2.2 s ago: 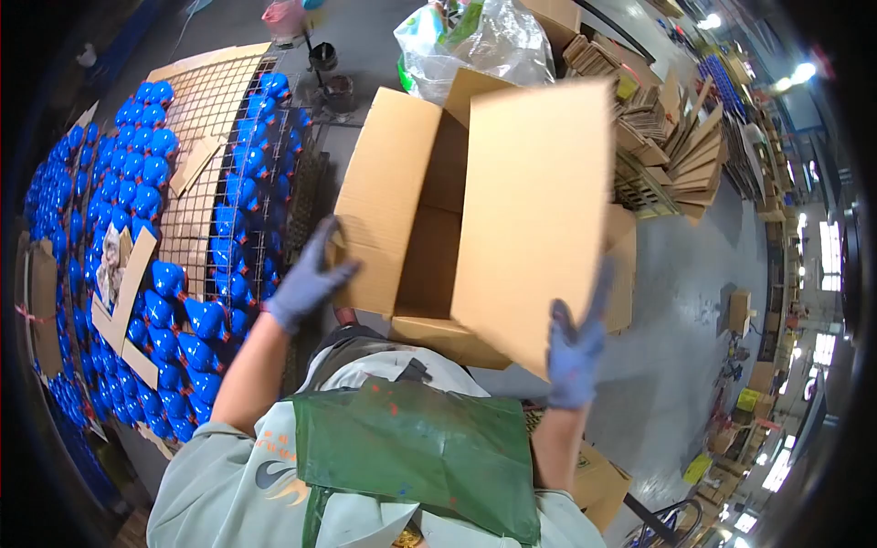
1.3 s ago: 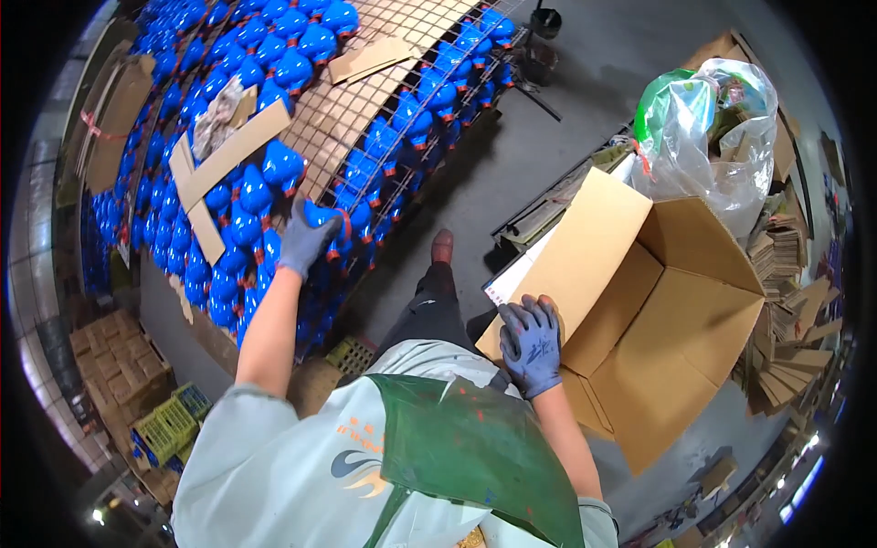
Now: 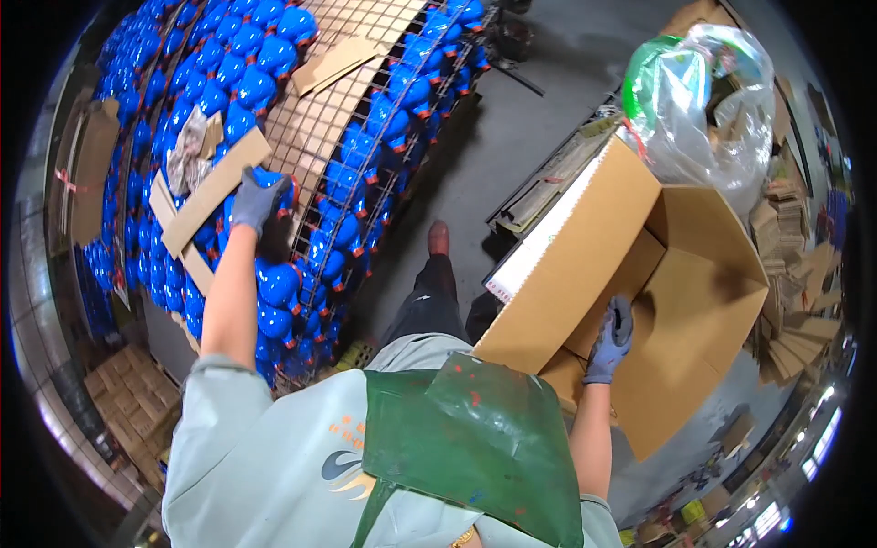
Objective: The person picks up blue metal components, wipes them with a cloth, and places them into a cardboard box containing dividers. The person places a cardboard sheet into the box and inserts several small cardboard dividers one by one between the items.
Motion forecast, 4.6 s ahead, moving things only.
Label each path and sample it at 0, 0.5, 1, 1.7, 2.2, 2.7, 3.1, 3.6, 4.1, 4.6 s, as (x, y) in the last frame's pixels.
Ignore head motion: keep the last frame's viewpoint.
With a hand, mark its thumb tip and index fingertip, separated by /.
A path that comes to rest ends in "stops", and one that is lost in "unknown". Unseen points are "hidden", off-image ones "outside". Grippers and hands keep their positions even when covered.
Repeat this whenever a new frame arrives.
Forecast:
blue metal valve housing: (271, 189) (608, 330) (581, 325) hidden hidden (572, 323) stops
blue metal valve housing: (277, 284) (277, 284) (278, 276) (609, 336) (602, 321) (590, 331) stops
large cardboard divider sheet: hidden hidden hidden hidden (701, 382) (679, 355) (677, 378) (660, 350) (724, 440) (679, 350)
left hand: (285, 176)/(257, 167) (553, 290)/(555, 256) (295, 288)/(252, 260) (573, 374)/(600, 336) (545, 353)/(574, 336) (543, 344)/(572, 335) (552, 347)/(579, 341) (541, 339)/(568, 332) (655, 354)/(659, 357) (432, 160)/(450, 139)
right hand: (607, 316)/(620, 301) (600, 352)/(634, 305) (574, 321)/(587, 299) (606, 357)/(637, 328) (596, 334)/(602, 319) (621, 388)/(644, 375) (640, 388)/(656, 386) (627, 381)/(634, 381) (647, 511)/(657, 500) (644, 400)/(650, 397)

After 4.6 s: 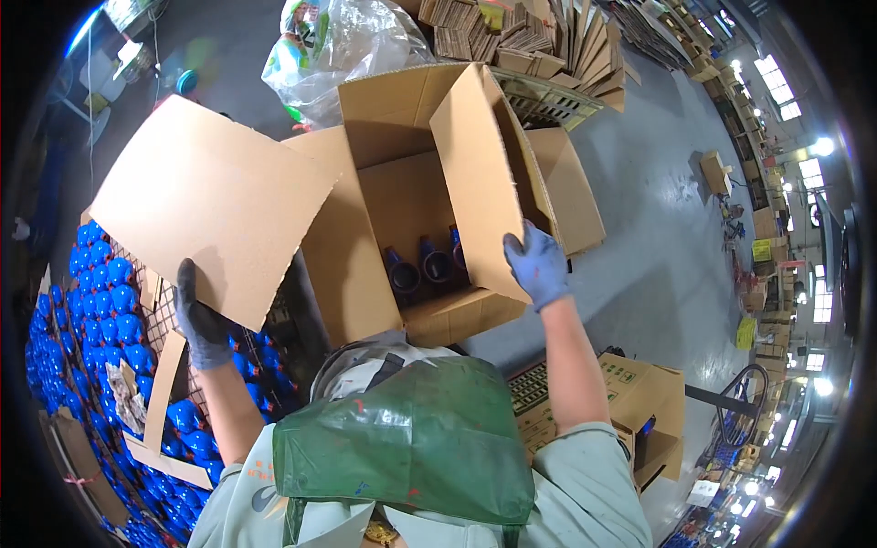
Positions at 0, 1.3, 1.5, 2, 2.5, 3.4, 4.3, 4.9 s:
large cardboard divider sheet: (482, 178) (457, 192) stops
large cardboard divider sheet: (212, 205) (445, 201) (448, 200) (417, 207) (402, 193) stops
stack of small cardboard dividers: (127, 374) (127, 374) (127, 374) (127, 374) (127, 374) (127, 374) (136, 388) (171, 260)
left hand: (185, 266)/(194, 249) (394, 277)/(370, 227) (394, 279)/(370, 227) (406, 274)/(379, 221) (395, 251)/(383, 219) (294, 300)/(288, 277) (140, 386)/(124, 360) (178, 272)/(155, 254)
right hand: (508, 237)/(518, 230) (471, 244)/(478, 243) (473, 243)/(480, 244) (427, 251)/(436, 226) (315, 384)/(267, 388) (411, 299)/(394, 258) (436, 301)/(422, 260) (435, 329)/(430, 282)

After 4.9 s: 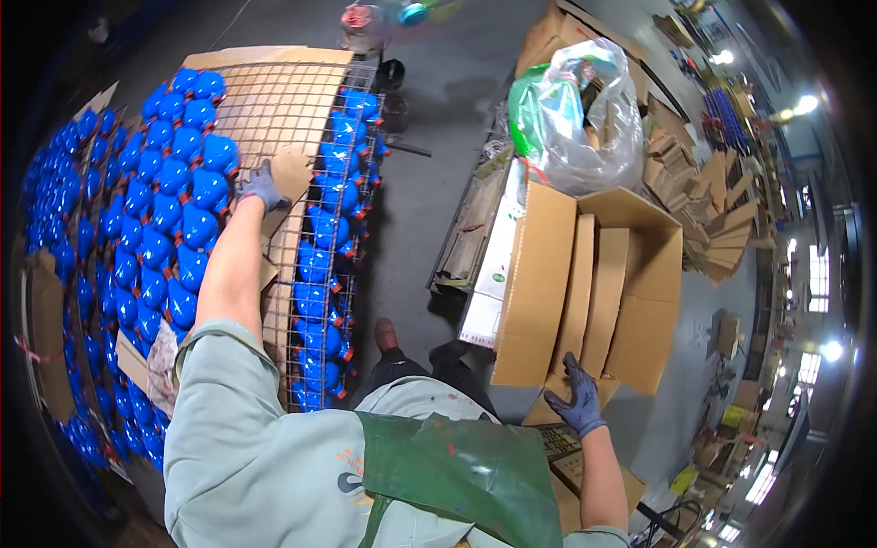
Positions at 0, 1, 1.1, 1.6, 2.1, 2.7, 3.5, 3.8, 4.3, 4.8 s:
stack of small cardboard dividers: (286, 181) (578, 336) (589, 364) (584, 374) (561, 367) (562, 361) (577, 357) (581, 358) (528, 288) (277, 219)
left hand: (286, 199)/(265, 160) (569, 353)/(569, 331) (576, 370)/(569, 351) (568, 310)/(568, 303) (580, 329)/(572, 317) (522, 310)/(525, 305) (539, 311)/(534, 310) (561, 318)/(566, 315) (523, 305)/(498, 263) (238, 161)/(207, 144)
right hand: (548, 394)/(563, 357) (584, 389)/(581, 354) (613, 376)/(596, 333) (590, 377)/(576, 352) (570, 356)/(558, 345) (567, 360)/(551, 348) (577, 350)/(566, 335) (579, 354)/(568, 337) (567, 304)/(577, 272) (529, 295)/(532, 271)

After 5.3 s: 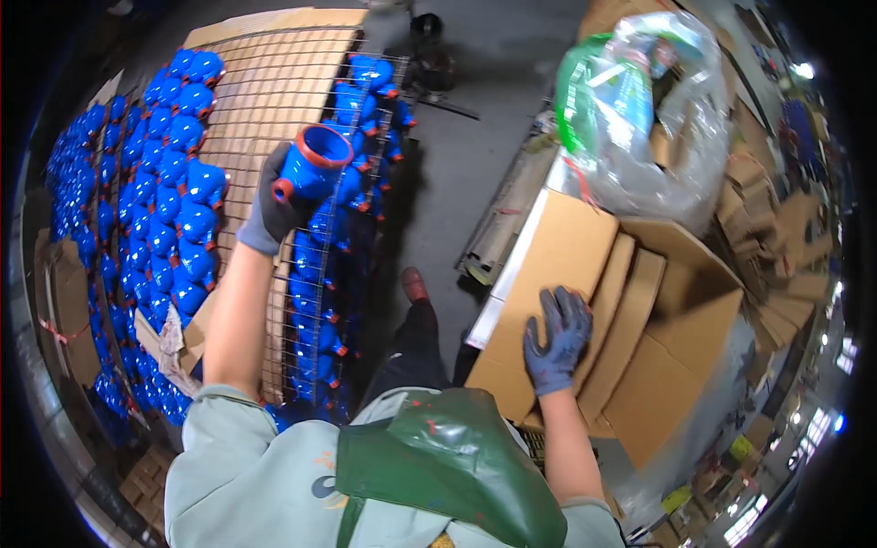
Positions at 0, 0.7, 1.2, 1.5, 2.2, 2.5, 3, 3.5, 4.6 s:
large cardboard divider sheet: (606, 301) (605, 242) (590, 274) (620, 314) stops
blue metal valve housing: (312, 164) (628, 315) hidden hidden hidden hidden hidden hidden (554, 301)
blue metal valve housing: hidden hidden hidden (203, 220) (183, 134) (189, 139) (280, 138) stops
stained white cloth: (170, 348) (170, 348) (170, 348) (170, 348) (170, 348) (170, 348) (170, 348) (78, 371) (555, 485)
left hand: (293, 165)/(311, 147) (528, 355)/(530, 339) (538, 379)/(537, 370) (519, 403)/(535, 378) (204, 134)/(172, 122) (221, 142)/(184, 122) (209, 224)/(191, 216) (87, 408)/(75, 402) (557, 458)/(557, 442)
right hand: (535, 322)/(549, 294) (600, 312)/(630, 275) (535, 287)/(534, 272) (531, 289)/(528, 273) (581, 291)/(613, 276) (585, 286)/(618, 275) (591, 275)/(622, 262) (584, 268)/(618, 260) (594, 463)/(583, 427)

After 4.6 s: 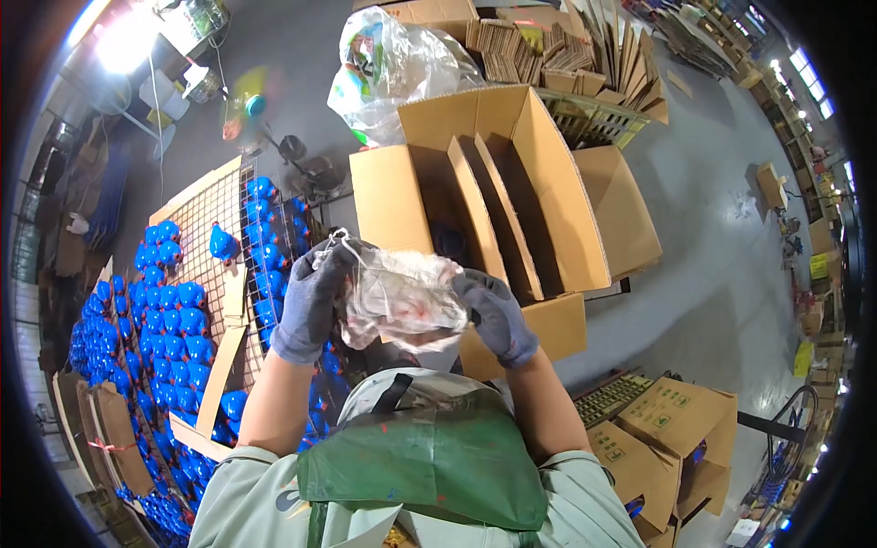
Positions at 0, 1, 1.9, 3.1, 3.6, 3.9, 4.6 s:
blue metal valve housing: (222, 242) (222, 242) (222, 242) (222, 242) (222, 242) (225, 251) (214, 333)
stained white cloth: (401, 299) (665, 296) (553, 160) (610, 143) (309, 229) (227, 238) (162, 233)
plastic tea bottle: hidden hidden (493, 126) (682, 133) (377, 184) (293, 189) (205, 245)
left hand: (346, 251)/(357, 250) (460, 285)/(472, 268) (450, 309)/(454, 296) (475, 296)/(473, 283) (312, 288)/(310, 272) (232, 251)/(234, 227) (218, 348)/(227, 325)
right hand: (464, 278)/(444, 265) (735, 312)/(734, 288) (505, 130)/(505, 110) (659, 104)/(653, 96) (330, 159)/(325, 142) (243, 182)/(237, 171) (178, 239)/(167, 223)

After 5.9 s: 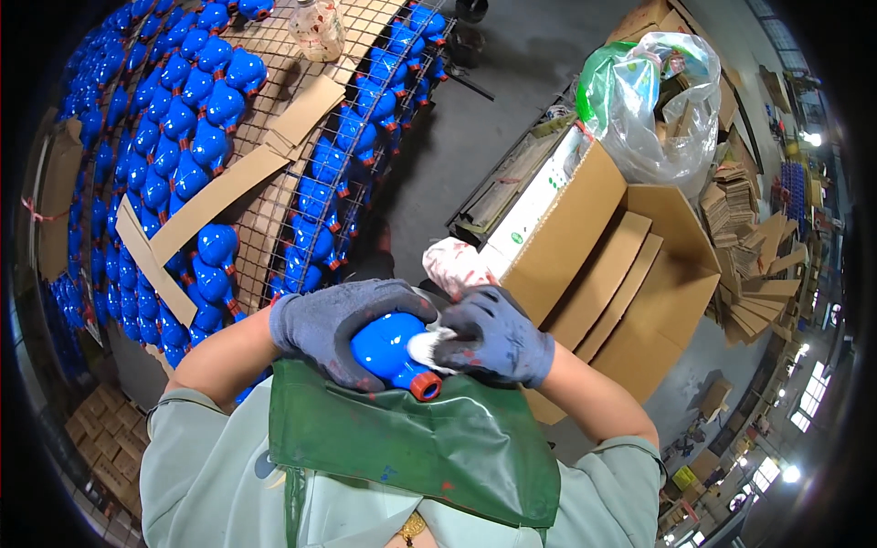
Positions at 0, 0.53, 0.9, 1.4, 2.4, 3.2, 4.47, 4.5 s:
blue metal valve housing: (395, 351) (379, 361) (375, 361) (290, 211) hidden (322, 213) (288, 224) (299, 230)
stained white cloth: (449, 295) (437, 302) (417, 312) (464, 280) (476, 280) (476, 295) (449, 260) (451, 263)
plastic tea bottle: (317, 27) (317, 27) (317, 27) (317, 27) (351, 262) (358, 302) (284, 37) (284, 37)
left hand: (373, 393)/(431, 314) (364, 398)/(418, 321) (356, 401)/(413, 323) (301, 232)/(279, 187) (363, 193)/(388, 209) (381, 252)/(395, 250) (291, 254)/(283, 192) (298, 266)/(295, 197)
right hand: (452, 355)/(416, 352) (446, 367)/(408, 363) (428, 355)/(398, 342) (476, 289)/(486, 247) (490, 273)/(472, 240) (484, 294)/(465, 268) (453, 277)/(455, 250) (452, 284)/(453, 254)

